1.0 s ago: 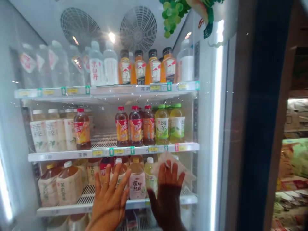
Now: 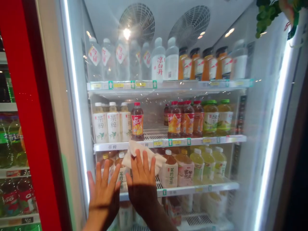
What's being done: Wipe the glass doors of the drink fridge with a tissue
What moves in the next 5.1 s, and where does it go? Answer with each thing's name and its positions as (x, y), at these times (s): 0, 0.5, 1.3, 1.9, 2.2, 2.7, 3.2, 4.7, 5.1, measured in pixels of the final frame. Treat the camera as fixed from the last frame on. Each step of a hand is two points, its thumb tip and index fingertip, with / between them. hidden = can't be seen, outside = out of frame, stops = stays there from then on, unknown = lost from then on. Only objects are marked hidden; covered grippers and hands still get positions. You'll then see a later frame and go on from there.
white tissue: (142, 158) (132, 179) (182, 178) (246, 187) (258, 202) (243, 187) (181, 161) (125, 38) (129, 10)
left hand: (114, 181)/(118, 167) (107, 191)/(107, 175) (154, 188)/(159, 174) (207, 199)/(213, 182) (214, 199)/(219, 181) (194, 198)/(199, 180) (144, 200)/(152, 183) (106, 98)/(99, 71) (104, 78)/(95, 47)
right hand: (126, 177)/(130, 160) (119, 187)/(120, 170) (169, 191)/(169, 174) (228, 200)/(236, 185) (242, 206)/(250, 191) (222, 200)/(230, 184) (165, 191)/(164, 172) (111, 90)/(109, 57) (109, 50)/(105, 16)

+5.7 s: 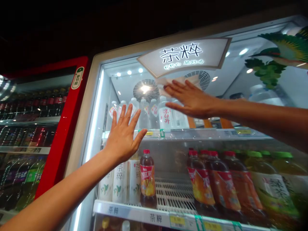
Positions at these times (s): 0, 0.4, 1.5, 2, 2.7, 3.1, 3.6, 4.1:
white tissue: (179, 89) (246, 80) outside outside outside hidden hidden outside
left hand: (145, 131)/(140, 110) (220, 129)/(201, 104) (280, 205)/(245, 155) outside unknown
right hand: (163, 110)/(159, 90) (221, 109)/(208, 86) outside outside unknown

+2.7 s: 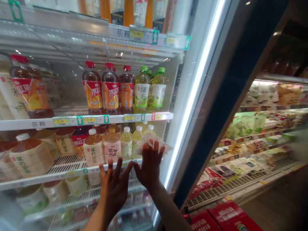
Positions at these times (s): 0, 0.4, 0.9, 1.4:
white tissue: (154, 144) (169, 142) (144, 170) (89, 188)
left hand: (124, 177)/(131, 165) (127, 173)/(134, 162) (100, 183)/(103, 170) (45, 192)/(39, 181)
right hand: (132, 170)/(142, 154) (144, 165)/(159, 150) (127, 177)/(137, 166) (73, 197)/(72, 185)

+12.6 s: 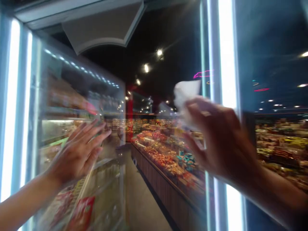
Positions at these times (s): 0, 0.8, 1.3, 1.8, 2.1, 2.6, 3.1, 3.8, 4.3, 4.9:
white tissue: (190, 103) (128, 110) (146, 84) (144, 103) (147, 94) (103, 104) (75, 80) (75, 85) (95, 107) (151, 91)
left hand: (98, 149)/(108, 135) (110, 116)/(110, 104) (121, 109)/(119, 97) (121, 111)/(122, 97) (118, 110)/(121, 97) (91, 106)/(92, 94) (60, 106)/(60, 94) (56, 110)/(55, 97) (86, 109)/(85, 95) (119, 110)/(121, 97)
right hand: (171, 144)/(171, 116) (127, 125)/(120, 109) (134, 102)/(135, 86) (142, 114)/(139, 95) (140, 109)/(141, 91) (101, 119)/(98, 99) (66, 100)/(72, 82) (67, 104)/(72, 86) (92, 122)/(89, 101) (141, 107)/(146, 89)

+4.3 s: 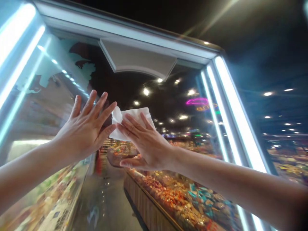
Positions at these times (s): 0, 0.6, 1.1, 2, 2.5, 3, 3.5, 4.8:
white tissue: (131, 124) (222, 104) (243, 154) (189, 143) (150, 144) (117, 151) (85, 151) (200, 133)
left hand: (111, 126)/(116, 102) (171, 132)/(177, 110) (209, 148)/(219, 124) (156, 152)/(151, 124) (116, 165)/(120, 138) (86, 171)/(92, 140) (58, 182)/(62, 143) (179, 176)/(184, 152)
right hand: (122, 153)/(119, 112) (202, 128)/(205, 102) (239, 183)/(240, 142) (180, 180)/(178, 138) (135, 180)/(139, 142) (101, 198)/(107, 147) (56, 206)/(66, 149) (191, 152)/(198, 134)

